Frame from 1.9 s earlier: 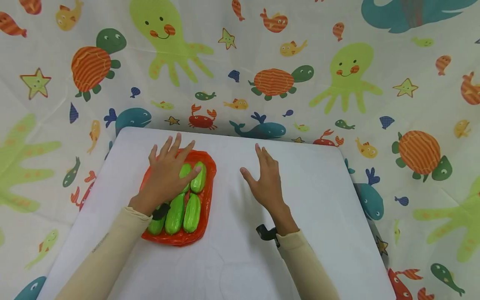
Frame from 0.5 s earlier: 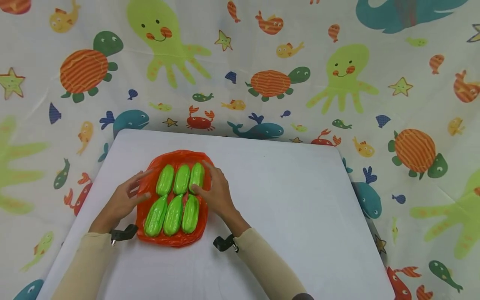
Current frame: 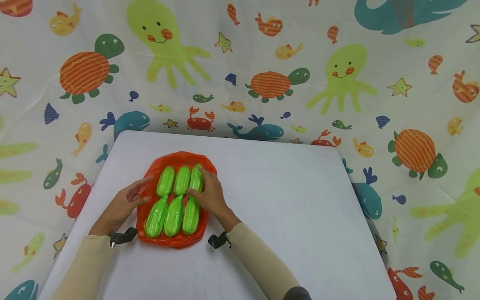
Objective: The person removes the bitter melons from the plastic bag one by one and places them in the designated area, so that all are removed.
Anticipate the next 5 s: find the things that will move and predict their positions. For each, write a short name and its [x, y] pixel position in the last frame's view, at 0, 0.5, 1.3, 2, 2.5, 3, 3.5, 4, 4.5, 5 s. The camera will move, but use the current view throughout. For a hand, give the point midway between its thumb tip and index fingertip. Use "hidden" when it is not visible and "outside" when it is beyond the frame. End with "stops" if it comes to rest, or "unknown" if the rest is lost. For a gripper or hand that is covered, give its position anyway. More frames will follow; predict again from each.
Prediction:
green bitter melon: [197, 179] [195, 179] [206, 174] [223, 170] [226, 174] stops
left hand: [146, 188] [143, 188] [143, 189] [140, 176] [141, 183] stops
right hand: [188, 178] [187, 178] [199, 174] [217, 169] [220, 174] [211, 167] [184, 170] [175, 174] [170, 177] [167, 176]

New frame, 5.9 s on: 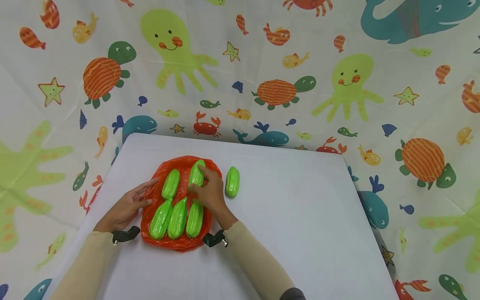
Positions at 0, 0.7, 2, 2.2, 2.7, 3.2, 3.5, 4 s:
green bitter melon: [197, 175] [219, 170] [253, 175] [254, 178] [258, 180] stops
right hand: [189, 174] [213, 169] [248, 175] [249, 178] [254, 180] [255, 178] [253, 173] [230, 169]

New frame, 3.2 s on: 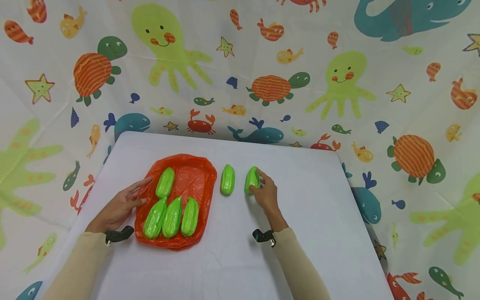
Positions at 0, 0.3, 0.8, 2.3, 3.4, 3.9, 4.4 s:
green bitter melon: [190, 217] [190, 217] [190, 217] [190, 216] [202, 204] [220, 191] [241, 182]
right hand: [249, 178] [247, 172] [223, 169] [179, 215] [193, 203] [212, 191] [234, 182]

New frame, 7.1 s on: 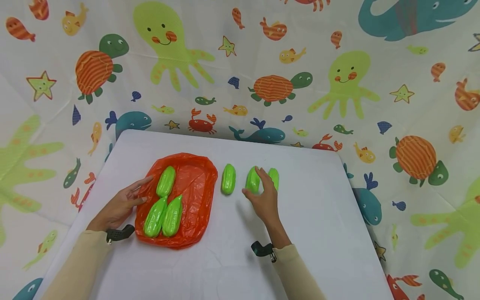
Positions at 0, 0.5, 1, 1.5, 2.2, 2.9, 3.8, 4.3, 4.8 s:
green bitter melon: [173, 217] [173, 217] [173, 217] [172, 216] [176, 213] [197, 207] [230, 211] [228, 216] [229, 217]
right hand: [245, 178] [214, 190] [179, 205] [163, 214] [165, 213] [189, 206] [221, 209] stops

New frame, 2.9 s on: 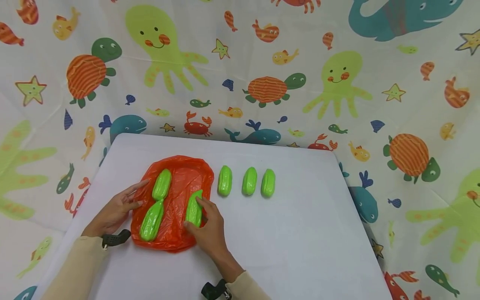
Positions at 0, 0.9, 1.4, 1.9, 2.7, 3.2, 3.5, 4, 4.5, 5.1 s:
green bitter melon: [193, 210] [226, 212] [224, 218] [225, 218] [220, 218] stops
right hand: [185, 209] [218, 211] [216, 216] [217, 215] [196, 197] [178, 191] [171, 190] [161, 188] [155, 182] [151, 182]

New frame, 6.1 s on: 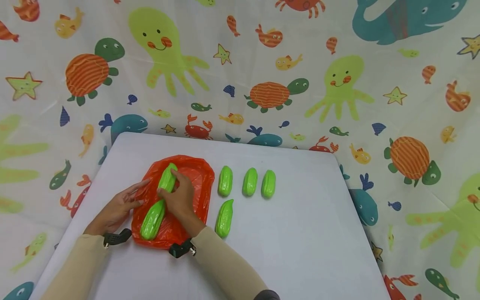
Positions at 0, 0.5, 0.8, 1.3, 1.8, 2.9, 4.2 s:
green bitter melon: [167, 180] [178, 179] [189, 182] [208, 190] [229, 200] [248, 216] [244, 216]
right hand: [159, 178] [170, 179] [181, 183] [202, 192] [223, 202] [244, 216] [196, 199]

